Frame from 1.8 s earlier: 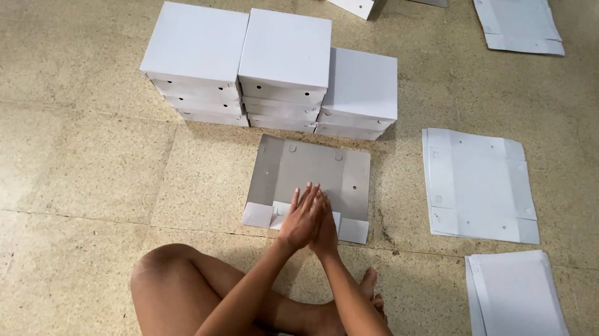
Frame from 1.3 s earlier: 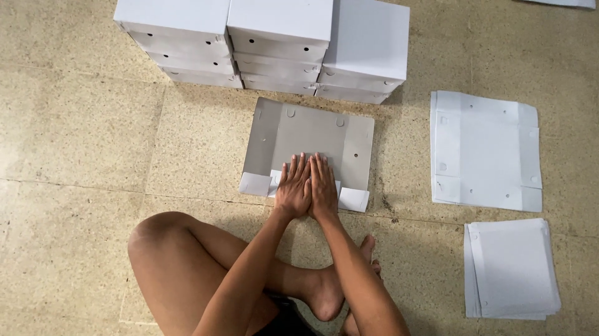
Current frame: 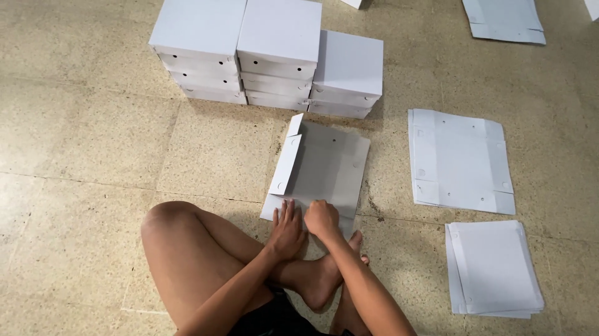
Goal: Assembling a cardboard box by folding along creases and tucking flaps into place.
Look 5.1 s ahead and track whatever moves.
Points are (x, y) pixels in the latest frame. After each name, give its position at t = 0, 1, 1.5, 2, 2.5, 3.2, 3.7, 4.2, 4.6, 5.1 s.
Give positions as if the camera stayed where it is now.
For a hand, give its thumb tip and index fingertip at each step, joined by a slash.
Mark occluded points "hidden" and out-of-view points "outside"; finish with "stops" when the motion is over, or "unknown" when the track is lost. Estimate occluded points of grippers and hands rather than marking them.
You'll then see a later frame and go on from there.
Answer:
grey and white cardboard box blank: (319, 175) (315, 168) (311, 167) (312, 166) (306, 165) (307, 166) (309, 162) (311, 167) (312, 158) (309, 160)
left hand: (306, 233)/(300, 209) (271, 205)/(277, 185) (270, 192)/(272, 190) (280, 167)/(280, 153) (336, 203)/(347, 186) (335, 197)/(343, 181) (328, 188)/(332, 183) (279, 195)/(282, 196) (268, 172)/(274, 170) (268, 169)/(275, 156)
right hand: (311, 209)/(312, 215) (341, 216)/(350, 186) (346, 209)/(349, 189) (349, 182)/(360, 165) (352, 186)/(346, 178) (370, 168)/(359, 179) (358, 160)/(353, 174) (356, 159)/(351, 170) (356, 158)/(351, 171) (326, 157)/(329, 166)

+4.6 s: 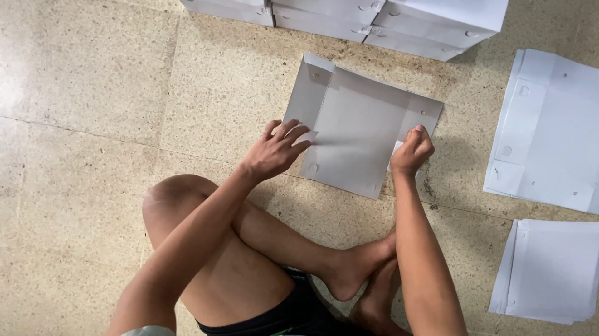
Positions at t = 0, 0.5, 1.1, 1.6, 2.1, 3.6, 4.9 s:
left hand: (299, 145)/(307, 144) (299, 136)/(310, 118) (301, 138)/(309, 117) (299, 139)/(312, 136) (306, 198)/(311, 135) (323, 169)/(338, 161) (322, 169)/(336, 156)
right hand: (420, 129)/(409, 144) (380, 125)/(381, 137) (299, 146)/(318, 142) (411, 178)/(407, 162) (371, 204)/(392, 171) (388, 156)/(390, 147) (368, 164)/(371, 167)

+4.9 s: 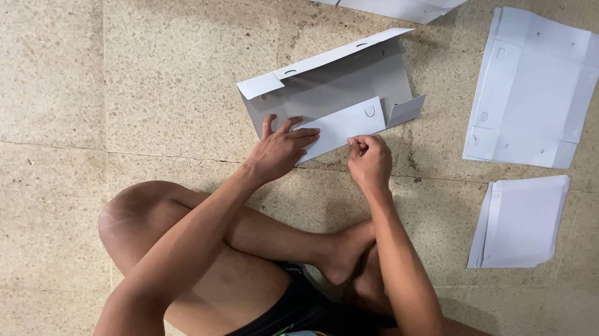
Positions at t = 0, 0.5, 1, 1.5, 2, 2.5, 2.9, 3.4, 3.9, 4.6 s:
grey and white cardboard box blank: (329, 98) (331, 98) (332, 98) (331, 98) (330, 95) (331, 94) (326, 101) (319, 111) (317, 113) (321, 122)
left hand: (303, 154)/(317, 139) (305, 155)/(317, 140) (306, 156)/(318, 141) (306, 156)/(317, 141) (305, 154)/(318, 138) (307, 154)/(320, 138) (309, 156)/(319, 146) (307, 156)/(313, 147) (312, 155)/(325, 134) (309, 171)/(320, 133)
right hand: (351, 143)/(354, 146) (375, 131)/(377, 132) (319, 157)/(320, 157) (371, 133)/(371, 135) (327, 161)/(326, 160) (341, 146)/(340, 148) (376, 137)/(377, 138) (375, 142)/(377, 143) (388, 137)/(389, 139) (381, 154)/(387, 129)

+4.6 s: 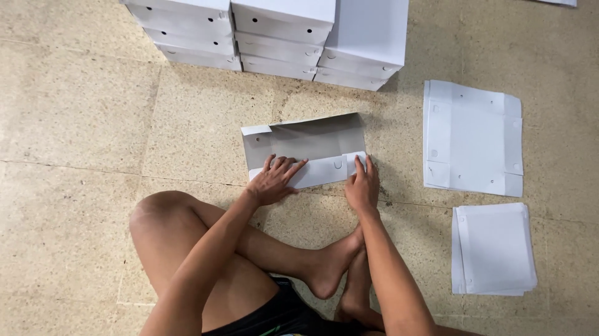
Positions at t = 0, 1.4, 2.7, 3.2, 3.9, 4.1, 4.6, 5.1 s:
grey and white cardboard box blank: (305, 153) (280, 147) (286, 141) (284, 144) (291, 142) (288, 138) (297, 143) (305, 144)
left hand: (297, 192)/(305, 160) (268, 185)/(236, 164) (250, 153)/(238, 157) (298, 205)/(302, 178) (259, 193)/(275, 186) (262, 184)/(270, 166) (275, 178)/(264, 155) (290, 198)/(291, 193)
right hand: (353, 177)/(356, 158) (341, 169)/(343, 166) (304, 183)/(326, 158) (303, 183)/(317, 176) (348, 172)/(363, 158) (340, 171)/(344, 154) (314, 183)/(333, 157) (338, 173)/(355, 159)

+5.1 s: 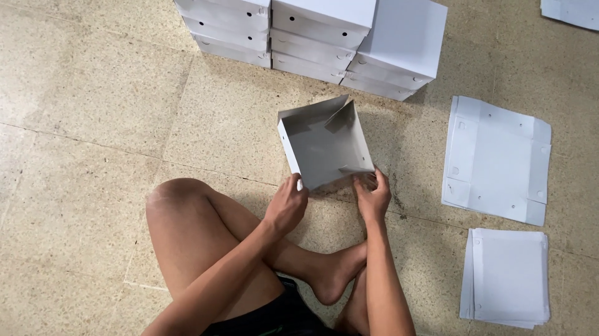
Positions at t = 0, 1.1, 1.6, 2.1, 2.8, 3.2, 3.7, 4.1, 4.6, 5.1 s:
grey and white cardboard box blank: (325, 147) (303, 128) (297, 123) (297, 123) (298, 125) (298, 125) (299, 126) (296, 125) (312, 158) (296, 145)
left hand: (303, 199)/(305, 195) (327, 184)/(320, 185) (326, 176)/(319, 180) (323, 171)/(322, 181) (324, 173)/(328, 175) (324, 175)/(328, 170) (324, 175)/(328, 168) (325, 168)/(326, 169) (309, 206)/(308, 209) (322, 178)/(331, 163)
right hand: (354, 180)/(372, 168) (337, 171)/(333, 171) (337, 169)/(334, 172) (335, 168)/(331, 170) (332, 170)/(329, 174) (329, 173)/(325, 175) (341, 177)/(337, 171) (335, 180)/(327, 172) (358, 187)/(389, 172) (337, 173)/(343, 158)

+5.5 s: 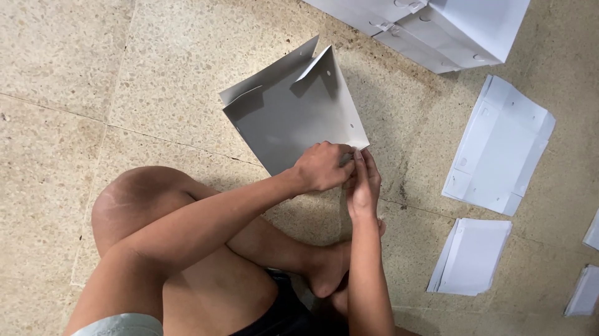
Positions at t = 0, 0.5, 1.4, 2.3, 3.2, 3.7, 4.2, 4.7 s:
grey and white cardboard box blank: (293, 119) (290, 121) (286, 125) (290, 129) (285, 130) (285, 129) (285, 128) (290, 131)
left hand: (353, 166)/(352, 158) (353, 155)/(356, 151) (347, 150)/(349, 154) (349, 152)/(349, 153) (347, 153)/(346, 151) (347, 152)/(344, 149) (346, 147)/(354, 142) (355, 156)/(350, 155)
right hand: (359, 156)/(358, 145) (359, 161)/(353, 156) (352, 158)/(347, 166) (351, 159)/(348, 161) (355, 161)/(353, 160) (353, 159)/(350, 158) (358, 155)/(355, 153) (345, 167)/(365, 144)

